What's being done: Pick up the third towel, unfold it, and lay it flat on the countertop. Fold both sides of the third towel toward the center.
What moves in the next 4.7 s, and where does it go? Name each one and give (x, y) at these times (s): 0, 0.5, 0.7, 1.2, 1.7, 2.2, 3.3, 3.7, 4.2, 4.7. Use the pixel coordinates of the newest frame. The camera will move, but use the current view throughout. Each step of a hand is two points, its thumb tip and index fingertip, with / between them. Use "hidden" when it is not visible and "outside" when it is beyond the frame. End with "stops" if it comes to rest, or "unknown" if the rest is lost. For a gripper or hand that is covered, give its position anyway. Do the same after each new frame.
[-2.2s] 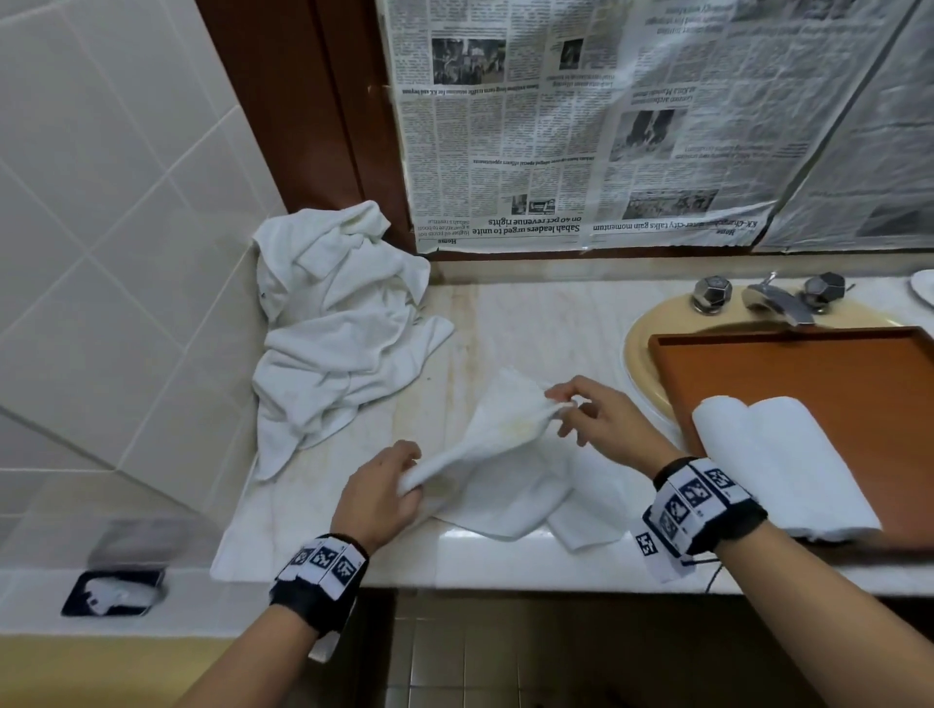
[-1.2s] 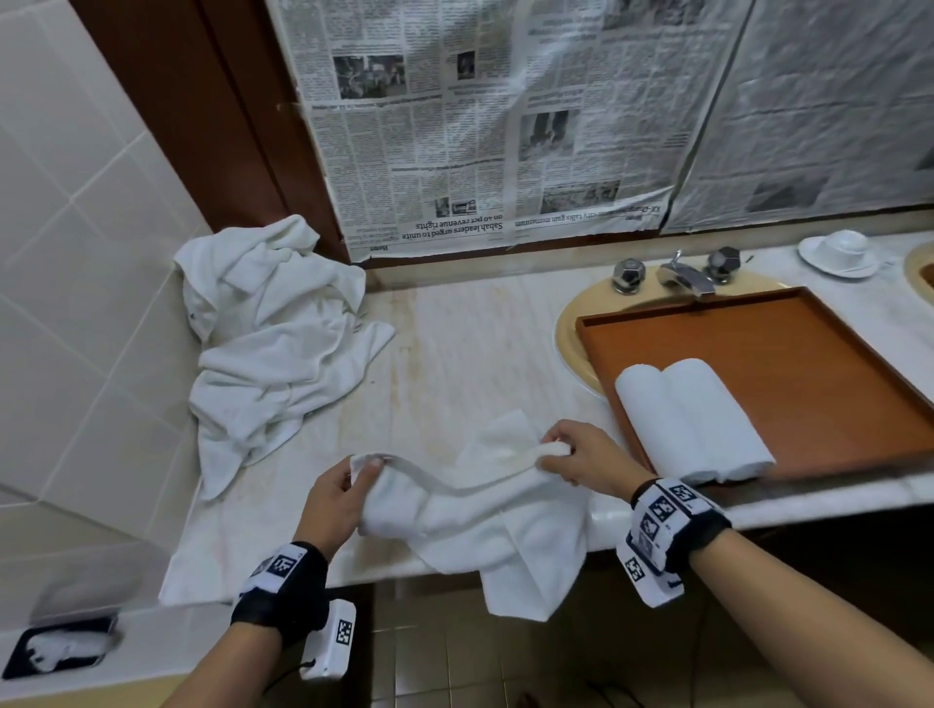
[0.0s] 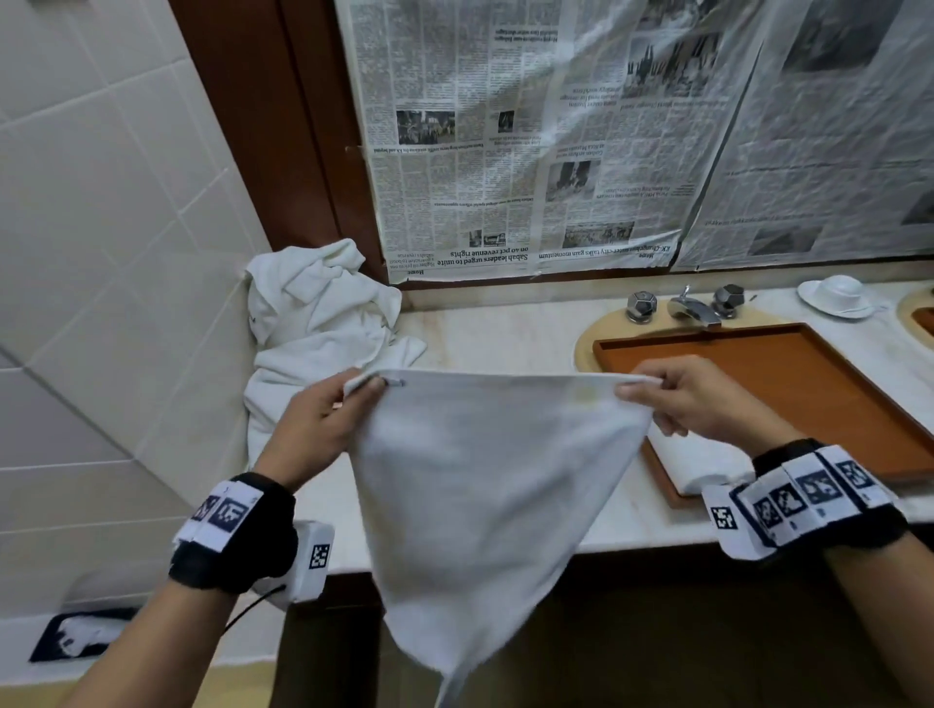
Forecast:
white hand towel with a yellow stain: (479, 496) (481, 461) (486, 448) (499, 401) (496, 393) (502, 394) (505, 399) (504, 397) (497, 386) (455, 373)
left hand: (386, 382)/(385, 404) (369, 358)/(362, 378) (384, 349)/(381, 360) (426, 315)/(423, 324) (426, 315)/(428, 322) (473, 334)/(472, 329) (563, 335)/(550, 334) (554, 335)/(549, 333) (535, 303)/(535, 307) (420, 328)/(419, 334)
right hand: (619, 396)/(635, 413) (611, 349)/(618, 361) (595, 324)/(601, 332) (561, 307)/(566, 309) (551, 309)/(552, 310) (564, 356)/(566, 355) (568, 371)/(573, 374) (565, 380)/(570, 378) (552, 356)/(563, 357) (444, 365)/(440, 361)

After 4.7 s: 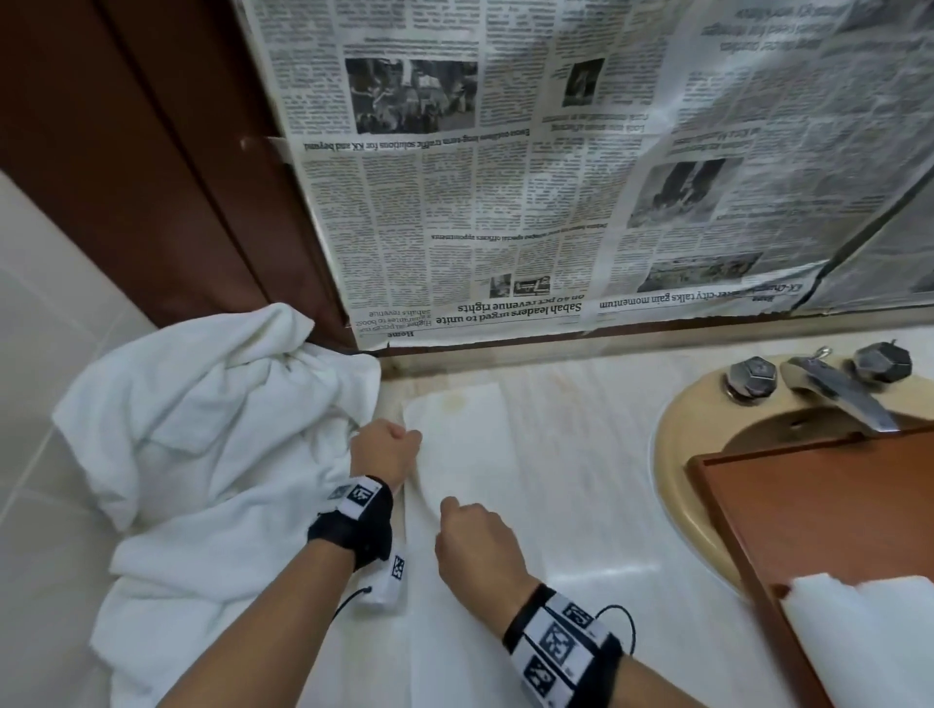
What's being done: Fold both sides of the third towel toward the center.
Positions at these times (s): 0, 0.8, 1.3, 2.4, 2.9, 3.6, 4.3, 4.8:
white hand towel with a yellow stain: (474, 533) (480, 549) (510, 554) outside (505, 692) (506, 680) (543, 649) (550, 663)
left hand: (411, 434)/(410, 442) (424, 425)/(414, 423) (457, 436)/(446, 413) (463, 577)/(441, 614) (438, 588)/(431, 577) (443, 657)/(429, 661) (484, 629)/(470, 585) (494, 707)/(485, 668)
right hand: (457, 531)/(451, 530) (484, 471)/(494, 428) (528, 496)/(529, 465) outside outside (554, 682)/(557, 604) (574, 707)/(573, 652) outside

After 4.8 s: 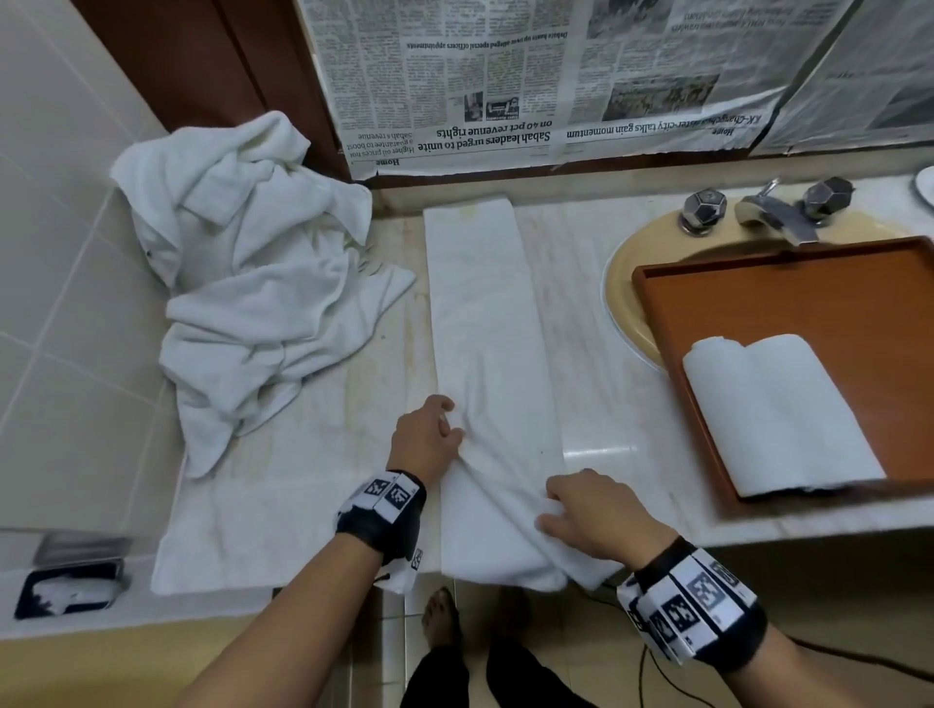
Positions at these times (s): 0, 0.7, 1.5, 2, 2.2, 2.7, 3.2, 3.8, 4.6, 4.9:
white hand towel with a yellow stain: (498, 394) (490, 423) (492, 406) (494, 380) (488, 365) (482, 334) (483, 324) (491, 348) (494, 366) (502, 370)
left hand: (456, 430)/(451, 409) (446, 453)/(445, 424) (478, 424)/(470, 388) (471, 399)/(463, 364) (445, 375)/(438, 343) (446, 300)/(433, 275) (442, 262)/(428, 241) (476, 298)/(463, 276) (467, 335)/(453, 307) (486, 387)/(471, 354)
right hand: (535, 515)/(557, 511) (451, 611)/(448, 606) (486, 424)/(483, 393) (496, 391)/(495, 364) (520, 360)/(520, 328) (505, 288)/(514, 266) (505, 263)/(513, 240) (497, 296)/(495, 280) (529, 331)/(531, 305) (544, 381)/(542, 348)

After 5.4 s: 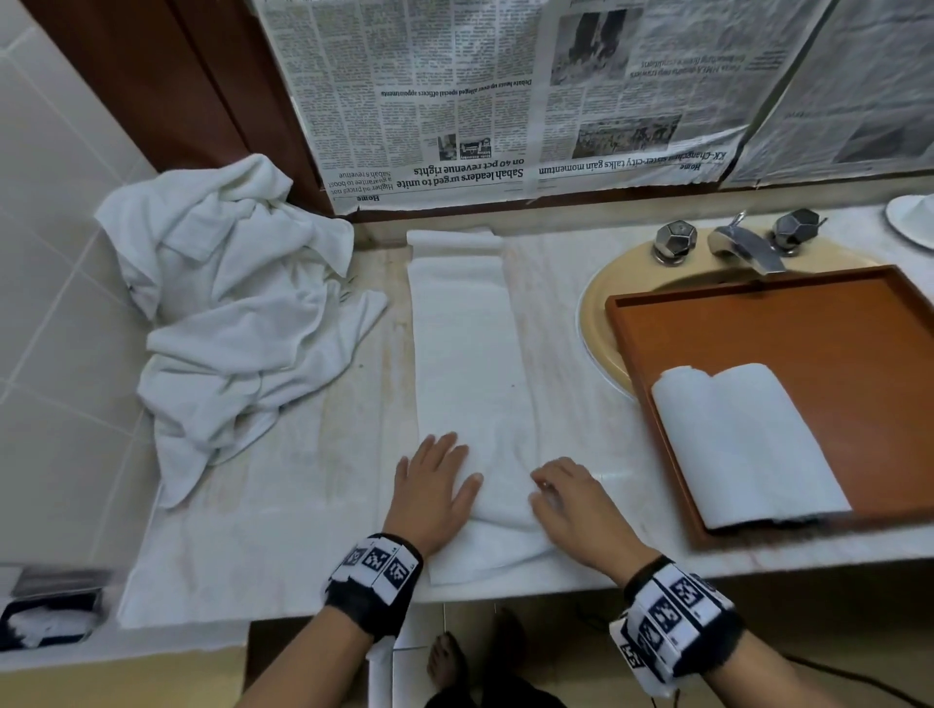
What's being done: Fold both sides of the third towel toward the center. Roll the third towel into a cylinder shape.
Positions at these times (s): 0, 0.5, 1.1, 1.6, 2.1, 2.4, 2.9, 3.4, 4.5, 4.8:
white hand towel with a yellow stain: (473, 397) (461, 415) (462, 435) (465, 423) (472, 419) (476, 419) (473, 402) (468, 395) (471, 414) (471, 414)
left hand: (477, 476)/(466, 447) (469, 532)/(467, 483) (446, 589)/(442, 563) (463, 511)/(468, 479) (466, 476)/(463, 434) (449, 455)/(439, 416) (454, 405)/(444, 371) (468, 514)/(470, 488) (452, 546)/(457, 535) (449, 538)/(450, 530)
right hand: (532, 494)/(530, 477) (525, 573)/(542, 560) (540, 596)/(544, 586) (493, 518)/(493, 481) (493, 489)/(492, 444) (521, 447)/(528, 408) (489, 405)/(496, 369) (519, 500)/(514, 474) (525, 551)/(516, 533) (530, 541)/(520, 532)

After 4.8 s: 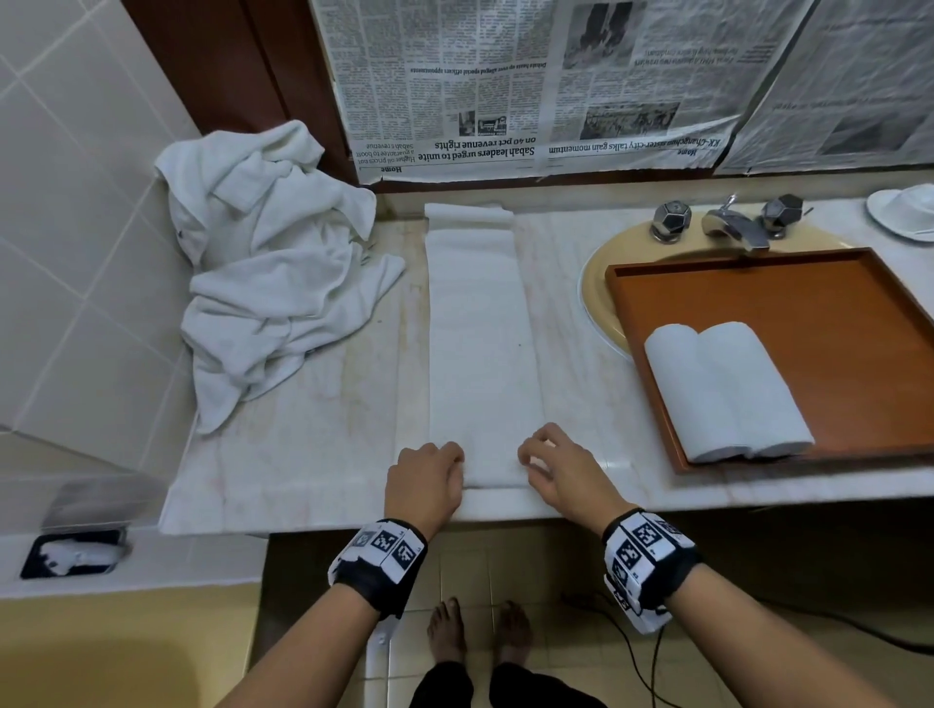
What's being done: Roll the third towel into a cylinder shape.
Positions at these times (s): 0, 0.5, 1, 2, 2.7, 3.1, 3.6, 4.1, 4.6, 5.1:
left hand: (459, 465)/(460, 460) (463, 493)/(464, 474) (456, 454)/(450, 457) (456, 449)/(451, 450) (470, 451)/(468, 448) (464, 439)/(458, 433) (478, 462)/(470, 445) (485, 468)/(469, 437) (474, 449)/(467, 444) (477, 458)/(472, 450)
right hand: (531, 469)/(522, 462) (523, 474)/(522, 475) (525, 471)/(517, 463) (514, 475)/(513, 455) (517, 451)/(509, 438) (509, 466)/(506, 444) (510, 449)/(502, 434) (507, 456)/(505, 441) (505, 478)/(507, 450) (513, 453)/(505, 441)

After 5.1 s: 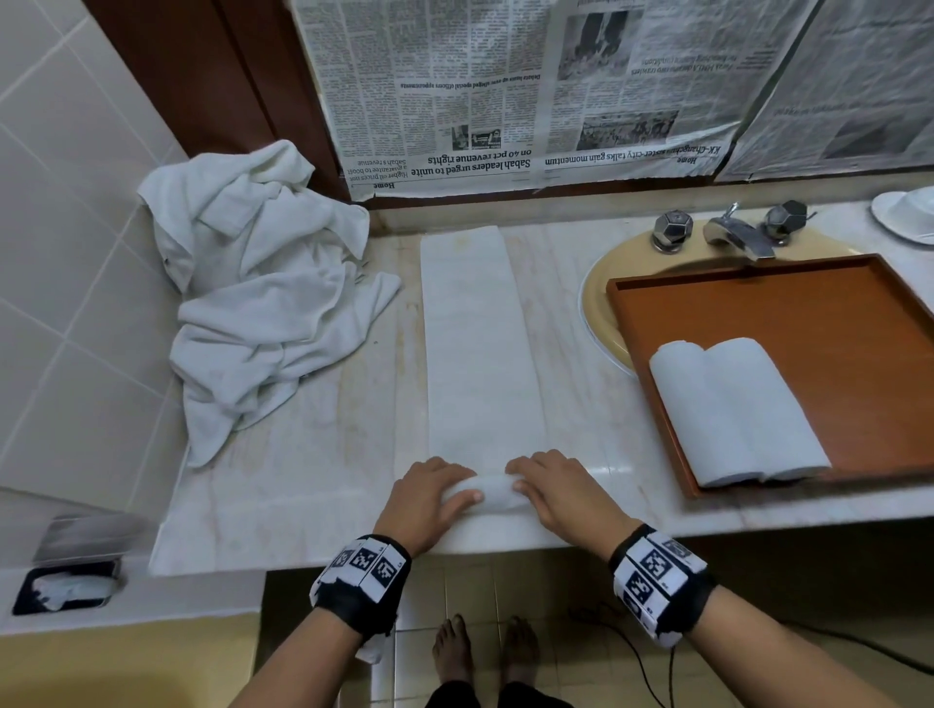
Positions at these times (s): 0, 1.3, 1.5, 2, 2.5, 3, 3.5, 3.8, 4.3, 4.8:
white hand towel with a yellow stain: (479, 382) (478, 392) (478, 393) (476, 389) (480, 405) (474, 400) (476, 402) (474, 416) (475, 418) (483, 428)
left hand: (479, 489)/(474, 477) (479, 482)/(479, 473) (477, 474)/(476, 466) (484, 481)/(477, 457) (480, 499)/(472, 475) (477, 487)/(469, 457) (480, 493)/(469, 455) (476, 488)/(471, 472) stops
right hand: (517, 482)/(508, 468) (507, 485)/(508, 454) (520, 529)/(519, 493) (514, 512)/(507, 463) (510, 499)/(508, 464) (496, 471)/(498, 445) (493, 489)/(495, 454) (506, 523)/(504, 478) (506, 512)/(502, 460) (500, 498)/(501, 470)

